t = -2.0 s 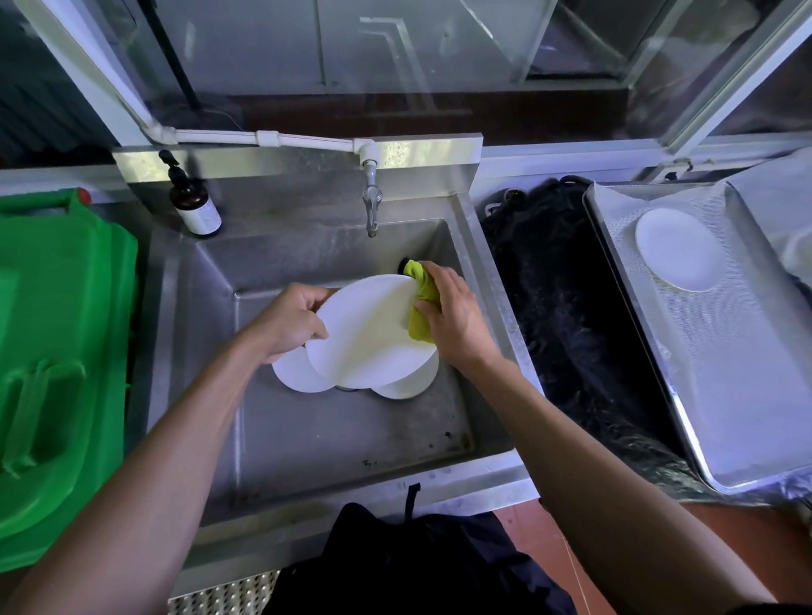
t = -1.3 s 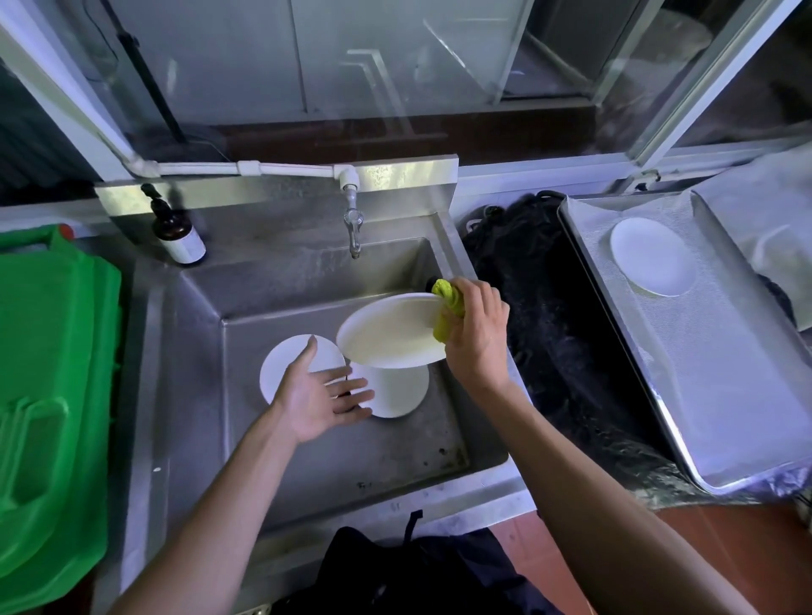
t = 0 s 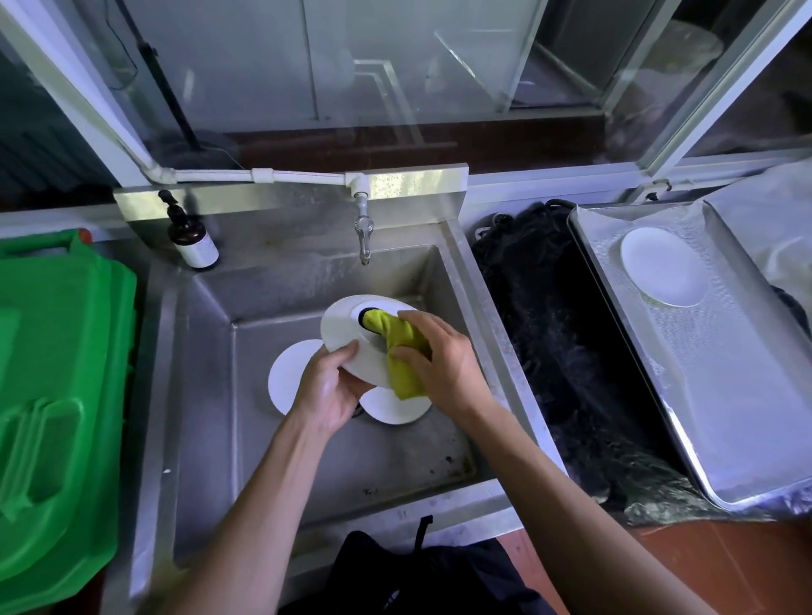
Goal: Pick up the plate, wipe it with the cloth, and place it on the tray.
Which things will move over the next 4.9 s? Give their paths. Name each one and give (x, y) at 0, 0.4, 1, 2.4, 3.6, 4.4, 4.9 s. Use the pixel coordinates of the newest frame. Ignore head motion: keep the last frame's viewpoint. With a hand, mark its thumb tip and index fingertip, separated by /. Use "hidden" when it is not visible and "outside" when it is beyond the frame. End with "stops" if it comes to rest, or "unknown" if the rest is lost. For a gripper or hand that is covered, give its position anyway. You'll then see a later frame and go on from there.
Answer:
white round plate: (374, 340) (374, 338) (385, 330) (481, 356) (451, 339) (402, 310) (405, 310)
yellow cloth with black trim: (400, 345) (397, 350) (407, 347) (454, 301) (455, 297) (432, 329) (457, 323)
left hand: (358, 342)/(371, 329) (362, 347)/(374, 332) (374, 342)/(380, 323) (465, 364)/(458, 343) (450, 359)/(435, 338) (395, 329)/(396, 312) (390, 327)/(392, 308)
right hand: (399, 351)/(400, 316) (404, 357)/(398, 331) (407, 366)/(406, 333) (465, 321)/(447, 286) (462, 301)/(457, 271) (428, 352)/(432, 318) (464, 328)/(466, 301)

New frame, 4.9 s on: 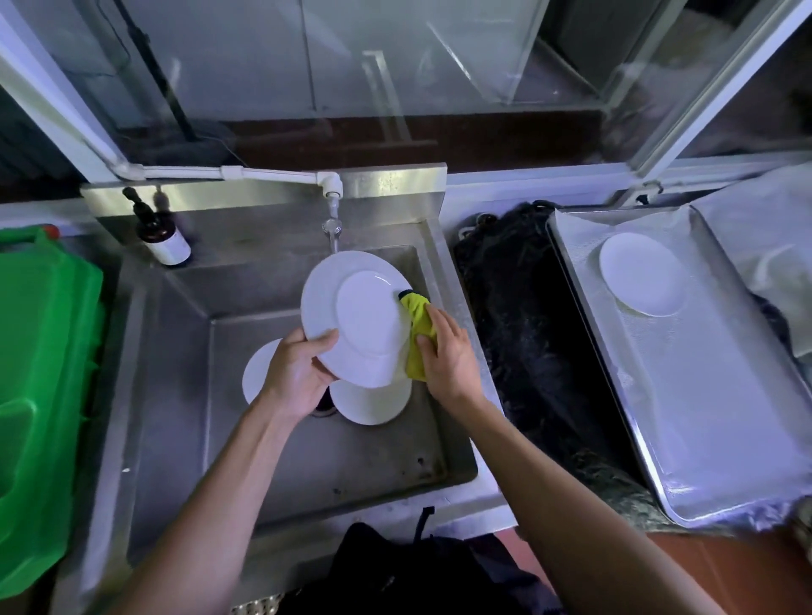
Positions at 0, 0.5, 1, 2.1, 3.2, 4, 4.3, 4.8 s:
white round plate: (359, 318) (400, 304) (505, 283) (640, 284) (640, 274) stops
yellow cloth with black trim: (417, 331) (465, 329) (596, 344) (720, 349) (717, 349) (603, 305) (481, 321) (380, 352)
left hand: (342, 335)/(348, 315) (389, 318)/(391, 319) (494, 304)/(537, 290) (626, 305)/(664, 297) (633, 315)/(652, 294) (521, 322)/(529, 303) (409, 348)/(414, 329) (320, 388)/(325, 371)
right hand: (424, 336)/(429, 308) (474, 337)/(482, 307) (606, 354)/(614, 322) (729, 354)/(727, 342) (719, 356)/(720, 340) (615, 306)/(604, 286) (494, 329)/(486, 301) (394, 360)/(384, 333)

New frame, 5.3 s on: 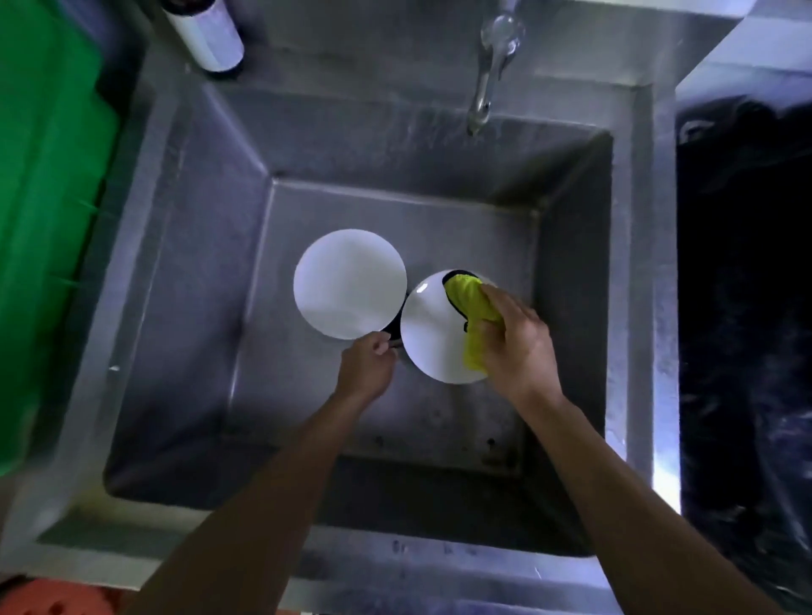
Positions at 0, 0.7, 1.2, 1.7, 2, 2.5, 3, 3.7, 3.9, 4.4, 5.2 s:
white round plate: (452, 326) (457, 327) (455, 330) (450, 342) (443, 347) (426, 365) (482, 351) (512, 365) (503, 372) (478, 384) (457, 321)
yellow cloth with black trim: (472, 314) (468, 325) (472, 337) (482, 355) (486, 373) (483, 384) (493, 348) (467, 386) (443, 362) (457, 223) (504, 318)
left hand: (386, 350)/(384, 346) (423, 339)/(409, 343) (417, 343)/(403, 351) (422, 366)/(411, 370) (411, 370)/(402, 365) (393, 385)/(402, 354) (419, 402)/(437, 340) (405, 427)/(445, 347) (384, 427)/(421, 375) (353, 436)/(391, 377) (371, 404)/(389, 329)
right hand: (493, 326)/(485, 290) (480, 329)/(476, 299) (481, 341)/(482, 310) (499, 361)/(495, 330) (501, 379)/(493, 344) (502, 399)/(492, 352) (505, 371)/(493, 315) (457, 444)/(438, 345) (430, 428)/(405, 328) (448, 259)/(455, 131) (472, 346)/(505, 257)

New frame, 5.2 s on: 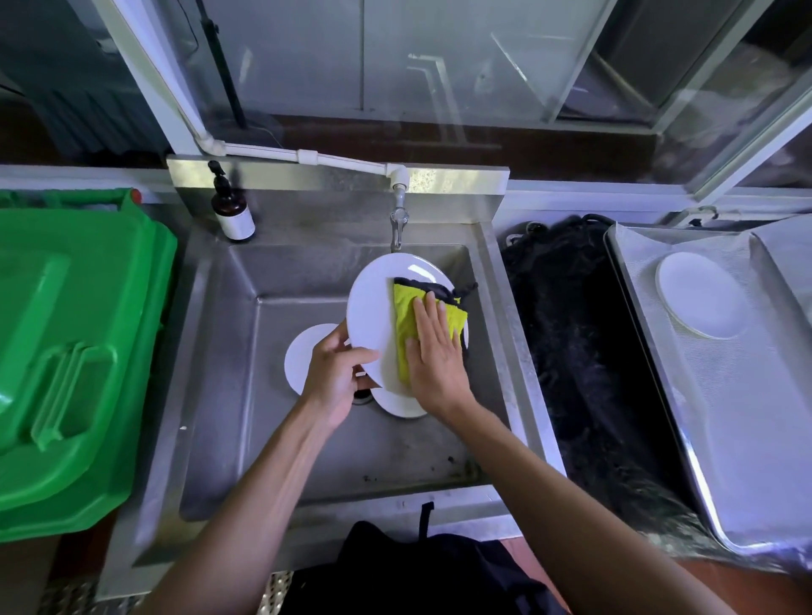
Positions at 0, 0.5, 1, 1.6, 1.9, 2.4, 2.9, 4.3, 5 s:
white round plate: (406, 325) (392, 314) (388, 316) (392, 335) (406, 345) (407, 354) (397, 339) (437, 306) (470, 364)
yellow cloth with black trim: (425, 322) (381, 332) (415, 340) (423, 308) (383, 315) (376, 305) (428, 305) (484, 316) (501, 319)
left hand: (379, 356)/(381, 327) (372, 336)/(371, 311) (366, 360)/(367, 330) (357, 372)/(362, 346) (367, 372)/(374, 347) (364, 374)/(374, 348) (369, 376)/(368, 347) (416, 352)/(413, 325) (426, 370)/(458, 350)
right hand: (414, 335)/(420, 298) (376, 353)/(382, 314) (407, 361)/(416, 323) (418, 325)/(416, 286) (388, 340)/(377, 300) (384, 324)/(373, 283) (418, 320)/(426, 283) (478, 316)/(491, 295) (498, 327)/(502, 289)

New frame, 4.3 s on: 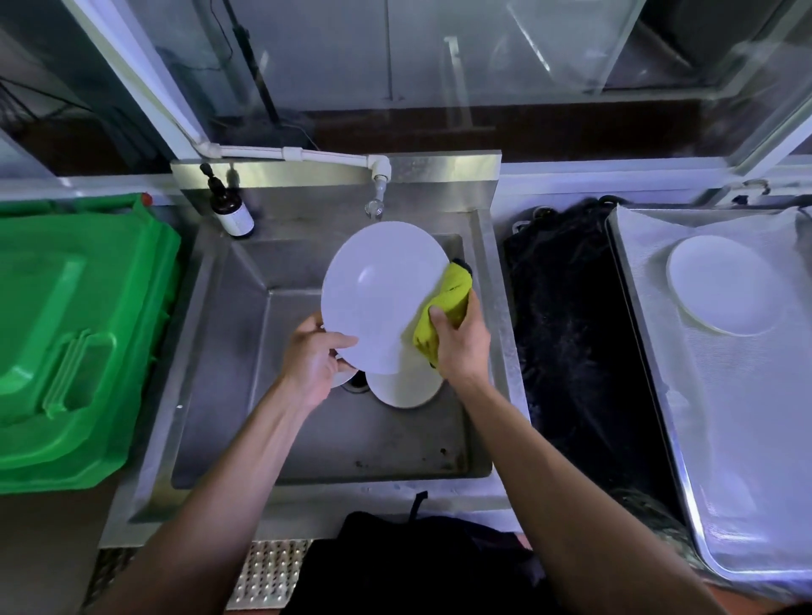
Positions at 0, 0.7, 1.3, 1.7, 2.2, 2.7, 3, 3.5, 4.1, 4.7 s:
white round plate: (387, 298) (416, 356) (444, 318) (421, 322) (396, 332) (335, 329) (309, 317) (304, 305) (324, 293) (341, 303)
yellow cloth with black trim: (443, 308) (457, 311) (501, 300) (476, 317) (450, 342) (363, 337) (341, 326) (314, 322) (365, 308) (383, 276)
left hand: (356, 344)/(358, 316) (367, 362)/(397, 342) (375, 343)/(385, 349) (397, 313)/(411, 332) (372, 336)/(377, 326) (326, 341)/(323, 321) (303, 334)/(303, 312) (292, 324)/(297, 303) (305, 318)/(312, 299) (315, 332)/(328, 313)
right hand: (435, 308)/(453, 286) (451, 319)/(459, 280) (509, 312)/(507, 284) (485, 332)/(491, 303) (469, 350)/(460, 317) (363, 336)/(372, 312) (337, 335)/(344, 313) (299, 344)/(315, 313) (365, 312)/(389, 286) (392, 274)/(401, 250)

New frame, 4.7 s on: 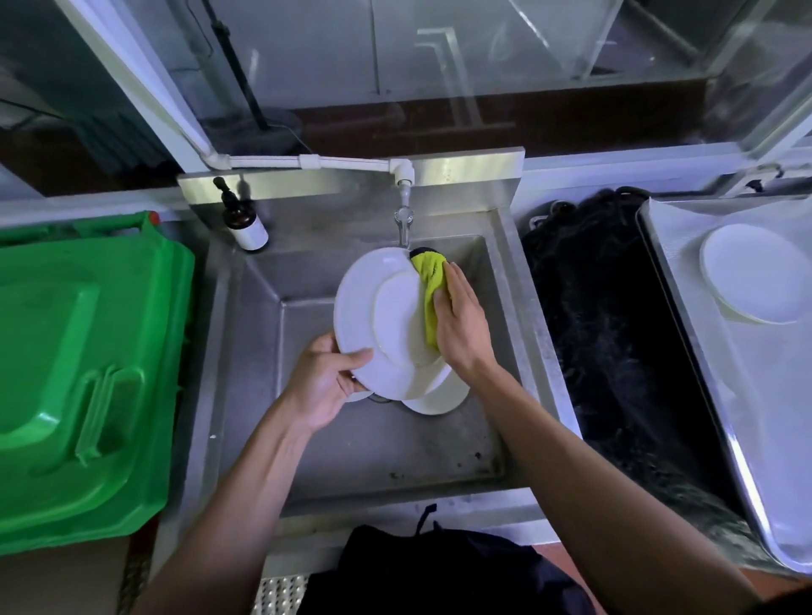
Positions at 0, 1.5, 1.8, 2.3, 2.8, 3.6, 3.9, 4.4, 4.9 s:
white round plate: (395, 323) (428, 351) (422, 328) (411, 296) (387, 302) (392, 338) (399, 347) (452, 307) (601, 285)
yellow cloth with black trim: (430, 290) (433, 290) (461, 297) (453, 316) (443, 311) (438, 294) (422, 298) (504, 319) (690, 346)
left hand: (373, 356)/(379, 334) (420, 386)/(413, 356) (418, 369)/(414, 340) (402, 329)/(403, 304) (363, 336)/(365, 309) (359, 354)/(373, 334) (387, 354)/(396, 339) (427, 329)/(422, 333) (562, 314)/(603, 303)
right hand: (442, 288)/(446, 262) (449, 290)/(438, 263) (470, 306)/(468, 280) (436, 346)/(450, 305) (438, 324)/(463, 287) (443, 300)/(452, 267) (432, 307)/(443, 275) (515, 332)/(518, 299) (701, 356)/(711, 322)

